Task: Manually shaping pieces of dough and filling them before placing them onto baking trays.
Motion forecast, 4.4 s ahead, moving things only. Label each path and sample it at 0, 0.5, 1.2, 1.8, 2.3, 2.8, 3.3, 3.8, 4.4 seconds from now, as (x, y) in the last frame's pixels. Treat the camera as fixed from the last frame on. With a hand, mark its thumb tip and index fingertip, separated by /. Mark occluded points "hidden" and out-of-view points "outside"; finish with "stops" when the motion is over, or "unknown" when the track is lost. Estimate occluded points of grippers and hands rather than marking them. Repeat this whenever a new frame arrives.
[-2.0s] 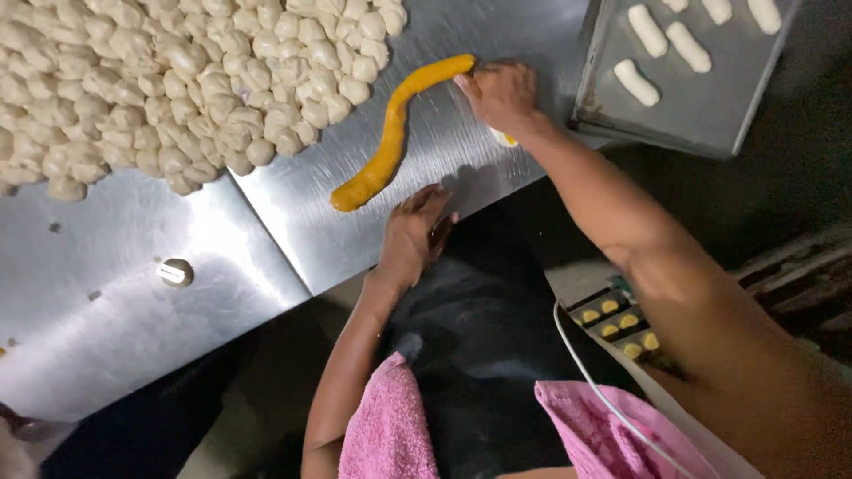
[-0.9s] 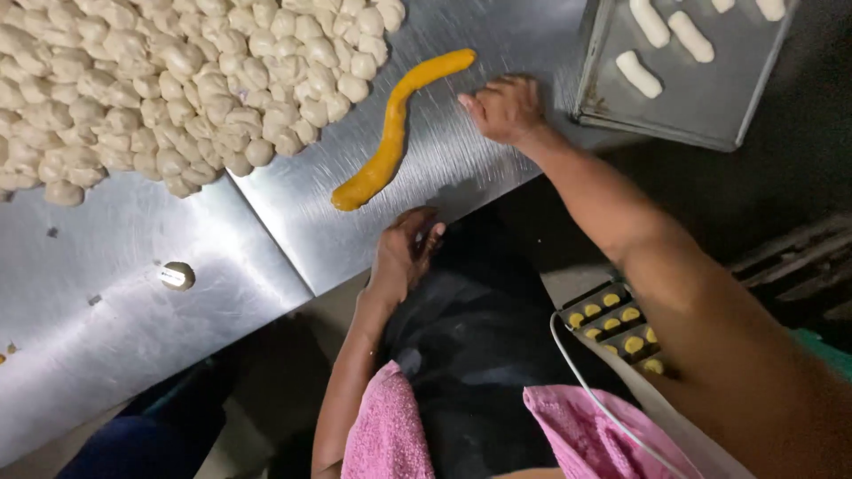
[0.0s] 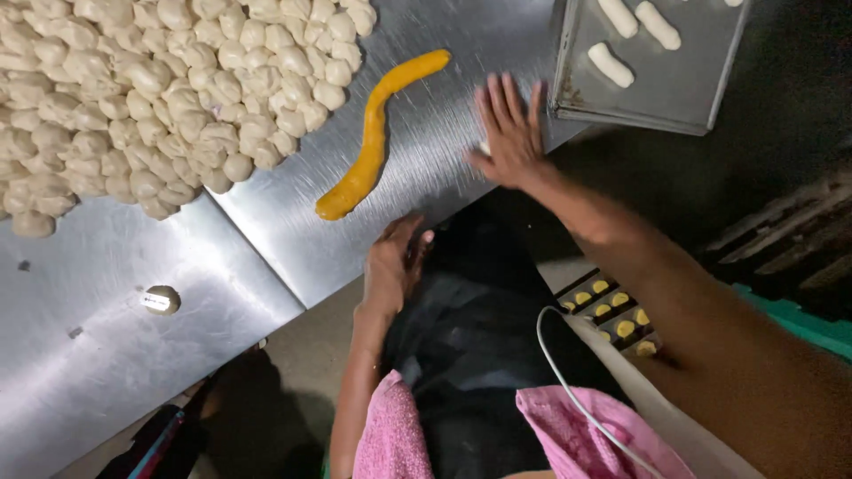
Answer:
long yellow filling rope: (374, 133) (374, 133) (374, 133) (374, 133) (374, 133) (363, 140) (358, 153) (343, 137) (352, 140)
white dough piece: (486, 146) (487, 160) (716, 79) (703, 49) stops
white dough piece: hidden hidden hidden hidden (355, 81) (340, 213) (371, 245) (355, 175) (432, 116)
small yellow filling piece: hidden hidden hidden hidden hidden hidden (441, 73) (441, 92) (441, 118)
left hand: (428, 235)/(420, 217) (443, 221)/(433, 203) (558, 183)/(549, 166) (431, 155)/(420, 150) (350, 98)/(346, 85) (343, 213)/(330, 200) (371, 249)/(361, 238) (352, 171)/(349, 169) (443, 137)/(438, 111)
right hand: (463, 154)/(484, 91) (491, 169)/(494, 133) (712, 87)/(715, 74) (736, 94)/(753, 61) (619, 140)/(628, 126) (431, 101)/(428, 76) (438, 83)/(436, 79) (399, 97)/(395, 75) (458, 118)/(450, 103)

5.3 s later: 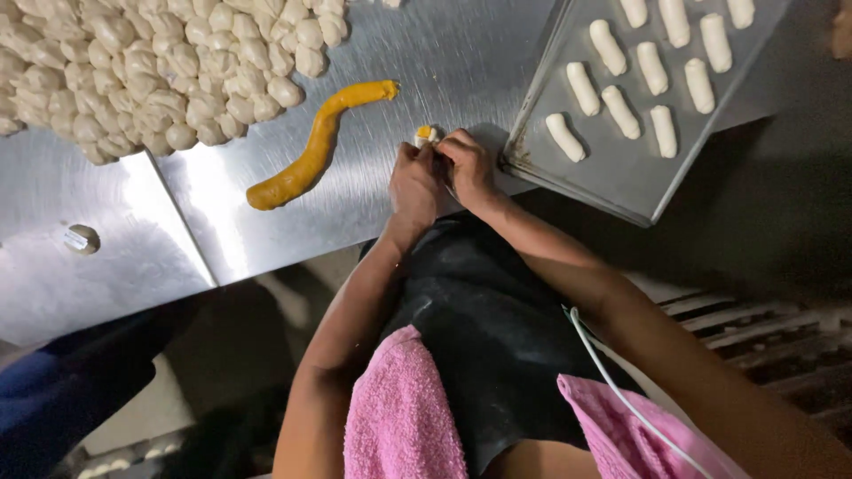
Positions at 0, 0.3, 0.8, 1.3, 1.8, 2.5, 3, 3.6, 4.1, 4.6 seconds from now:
white dough piece: (426, 137) (425, 146) (427, 148) (428, 149) (433, 148) (428, 149) hidden hidden (424, 179) (404, 144)
small yellow filling piece: (423, 132) (421, 144) (424, 149) (427, 153) (433, 151) (422, 152) hidden hidden hidden hidden
left hand: (435, 165)/(434, 151) (394, 184)/(395, 159) (358, 204)/(358, 188) (430, 210)/(437, 179) (448, 234)/(445, 175) (342, 241)/(332, 216) (319, 225)/(318, 210) (320, 231)/(318, 215) (316, 238)/(316, 222) (299, 227)/(299, 214)
right hand: (446, 150)/(440, 146) (413, 94)/(423, 75) (380, 103)/(404, 46) (384, 102)/(412, 116) (384, 104)/(412, 116) (378, 90)/(403, 106) (401, 83)/(422, 99) (372, 89)/(399, 103) (399, 211)/(418, 160) (381, 153)/(399, 100)

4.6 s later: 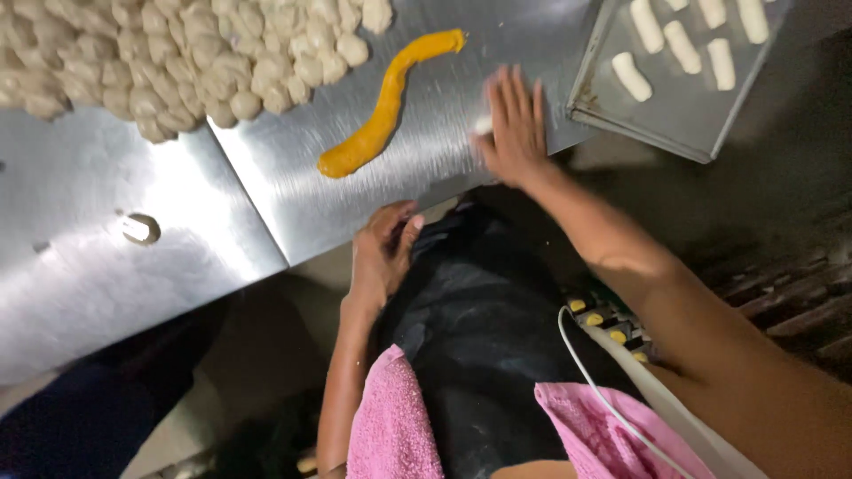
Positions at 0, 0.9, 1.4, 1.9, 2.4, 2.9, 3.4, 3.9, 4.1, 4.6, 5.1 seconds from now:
white dough piece: (485, 126) (703, 124) (722, 101) (701, 112) stops
white dough piece: hidden hidden hidden (360, 8) (382, 166) (341, 210) (373, 152) (528, 101) (536, 94) (531, 74) (509, 109)
small yellow filling piece: hidden hidden hidden hidden hidden (532, 28) (466, 100) (536, 104) (534, 88) (529, 72) (511, 112)
left hand: (418, 220)/(412, 206) (611, 168)/(601, 156) (487, 103)/(476, 80) (386, 19)/(371, 11) (408, 168)/(376, 148) (347, 213)/(328, 198) (380, 153)/(371, 141) (538, 106)/(539, 91) (534, 92)/(532, 89) (530, 101)/(532, 85) (465, 137)/(465, 116)
right hand: (471, 137)/(494, 78) (712, 138)/(722, 124) (731, 122)/(752, 107) (643, 118)/(651, 104) (473, 60)/(475, 34) (531, 11)/(527, 6) (469, 106)/(459, 92) (549, 100)/(549, 69) (540, 97)/(542, 88) (540, 88)/(540, 86) (474, 47)/outside

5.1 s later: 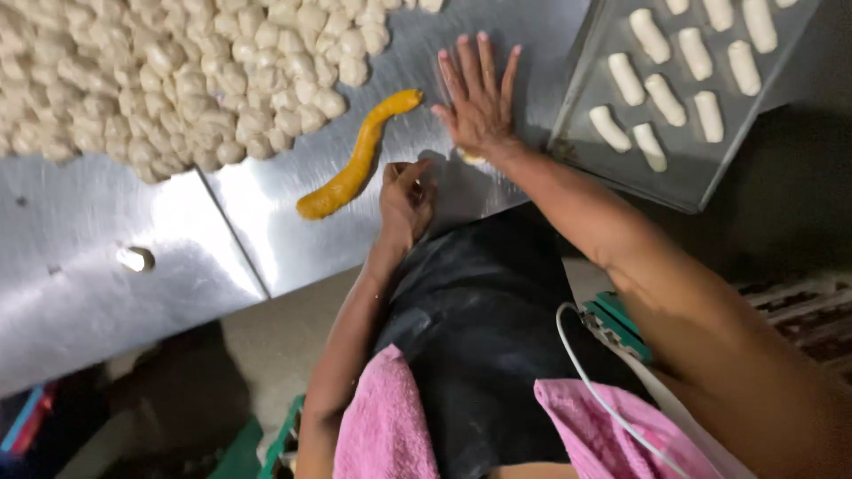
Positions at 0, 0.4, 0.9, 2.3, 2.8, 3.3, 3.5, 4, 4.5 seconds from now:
white dough piece: (470, 156) (477, 149) (485, 141) (506, 134) (488, 138) (488, 160) (489, 168) (452, 102) (563, 156)
left hand: (431, 183)/(429, 164) (413, 177)/(411, 163) (479, 127)/(478, 119) (497, 141)/(486, 125) (466, 148)/(463, 126) (469, 170)/(462, 142) (415, 208)/(397, 194) (355, 251)/(344, 246) (409, 224)/(399, 218)
right hand: (434, 102)/(440, 54) (429, 124)/(439, 73) (494, 127)/(493, 116) (505, 148)/(500, 133) (501, 143)/(494, 126) (497, 162)/(474, 122) (475, 207)/(472, 172) (428, 99)/(455, 39) (583, 153)/(564, 132)

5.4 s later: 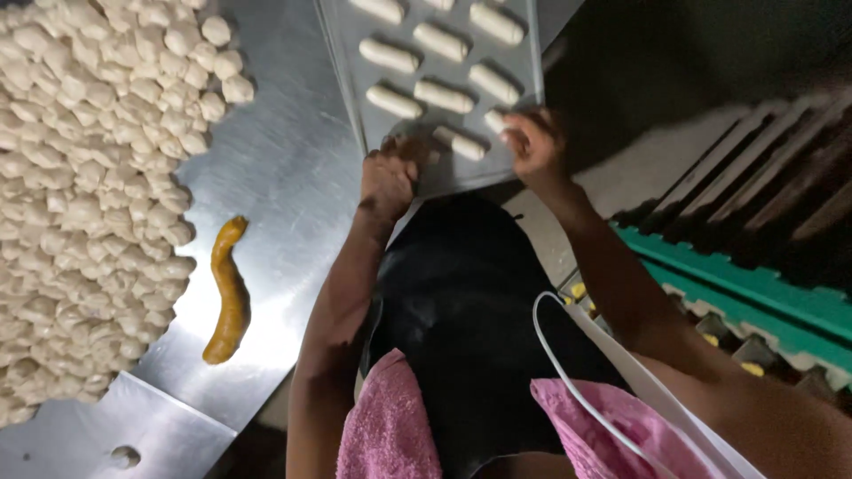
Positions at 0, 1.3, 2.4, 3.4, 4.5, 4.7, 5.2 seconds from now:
white dough piece: (494, 84) (474, 60) outside hidden hidden hidden hidden
white dough piece: (461, 142) (486, 140) (526, 59) (543, 67) (532, 54) stops
white dough piece: (497, 122) (508, 92) (529, 11) hidden hidden hidden hidden
metal baking tray: (439, 64) (399, 86) (443, 10) (457, 60) (470, 27) stops
small razor blade: (121, 459) (121, 459) outside (396, 177) hidden hidden hidden
left hand: (408, 171)/(415, 169) (419, 260)/(421, 245) (129, 469)/(122, 477) (392, 186)/(392, 177) (345, 113)/(347, 104) (345, 119)/(346, 109) (338, 126)/(344, 108)
right hand: (511, 130)/(509, 119) (542, 10)/(551, 16) (537, 128)/(538, 123) (553, 156)/(566, 144) (377, 120)/(378, 105) (370, 115)/(371, 107) (374, 120)/(367, 108)

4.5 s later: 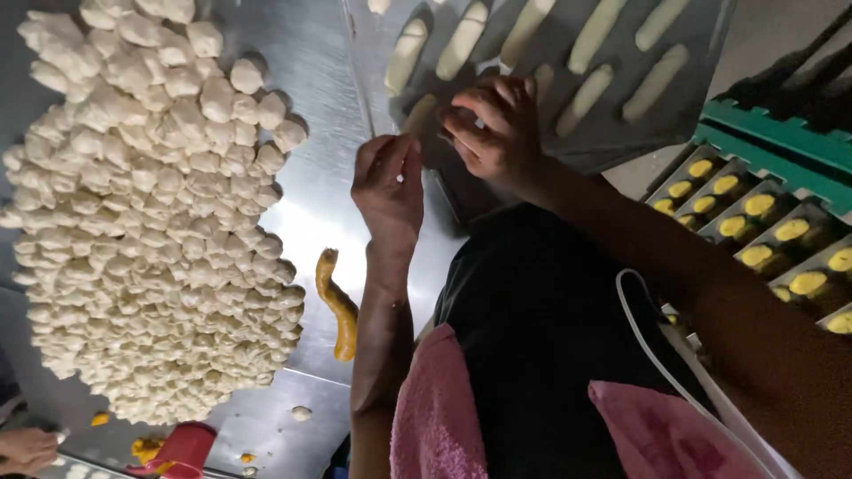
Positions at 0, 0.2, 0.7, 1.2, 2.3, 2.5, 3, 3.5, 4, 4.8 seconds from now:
left hand: (413, 144)/(412, 136) (415, 146)/(413, 137) (408, 155)/(411, 136) (414, 134)/(413, 120) (440, 84)/(448, 63) (412, 129)/(415, 128) (463, 87)/(470, 67) (448, 154)/(455, 140) (426, 178)/(432, 181) (494, 218)/(497, 207)
right hand: (450, 133)/(448, 121) (441, 129)/(441, 123) (447, 129)/(437, 122) (452, 103)/(452, 100) (478, 78)/(475, 70) (485, 80)/(480, 67) (491, 70)/(492, 57) (510, 119)/(511, 107) (482, 137)/(482, 127) (554, 172)/(557, 166)

